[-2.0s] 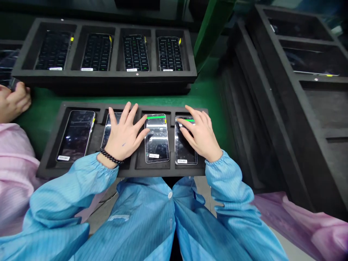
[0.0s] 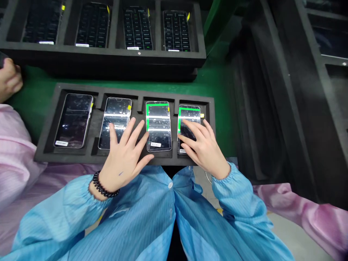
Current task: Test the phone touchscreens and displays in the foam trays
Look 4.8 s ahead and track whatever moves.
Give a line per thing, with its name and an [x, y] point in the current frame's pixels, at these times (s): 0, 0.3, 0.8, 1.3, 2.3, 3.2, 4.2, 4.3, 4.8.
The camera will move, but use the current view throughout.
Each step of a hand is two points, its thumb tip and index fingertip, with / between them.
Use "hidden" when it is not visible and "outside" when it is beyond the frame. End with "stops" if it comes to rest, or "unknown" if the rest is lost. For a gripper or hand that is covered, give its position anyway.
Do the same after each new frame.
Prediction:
left hand: [151, 153]/[155, 132] [153, 171]/[153, 148] [140, 148]/[150, 142] [172, 120]/[169, 107] [177, 132]/[172, 115] [173, 164]/[173, 144] [155, 146]/[161, 126] [150, 150]/[158, 133] [161, 164]/[168, 147]
right hand: [183, 144]/[177, 138] [182, 160]/[178, 154] [204, 136]/[196, 130] [203, 119]/[200, 111] [201, 126]/[198, 119] [200, 157]/[197, 150] [193, 148]/[196, 124] [197, 151]/[194, 136] [183, 158]/[180, 149]

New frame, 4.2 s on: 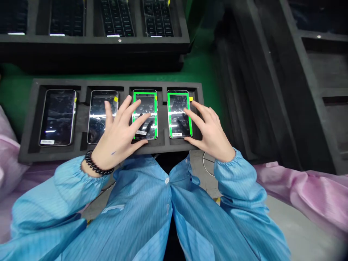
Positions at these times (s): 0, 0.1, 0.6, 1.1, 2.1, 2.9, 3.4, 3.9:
left hand: [146, 136]/[150, 115] [141, 140]/[147, 123] [153, 153]/[159, 136] [134, 154]/[140, 139] [98, 137]/[108, 117] [99, 134]/[109, 118] stops
right hand: [185, 136]/[185, 110] [188, 137]/[184, 123] [176, 146]/[172, 138] [194, 142]/[190, 138] [134, 149]/[134, 139] [139, 147]/[139, 138] stops

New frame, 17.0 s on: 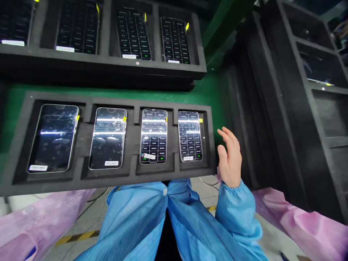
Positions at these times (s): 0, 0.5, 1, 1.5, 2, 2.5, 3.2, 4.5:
right hand: [221, 147]/[218, 132] [201, 133]/[198, 121] [208, 132]/[216, 114] [208, 132]/[215, 116] [211, 139]/[217, 121] [195, 182]/[188, 172] [188, 192]/[184, 166] [191, 190]/[194, 168]

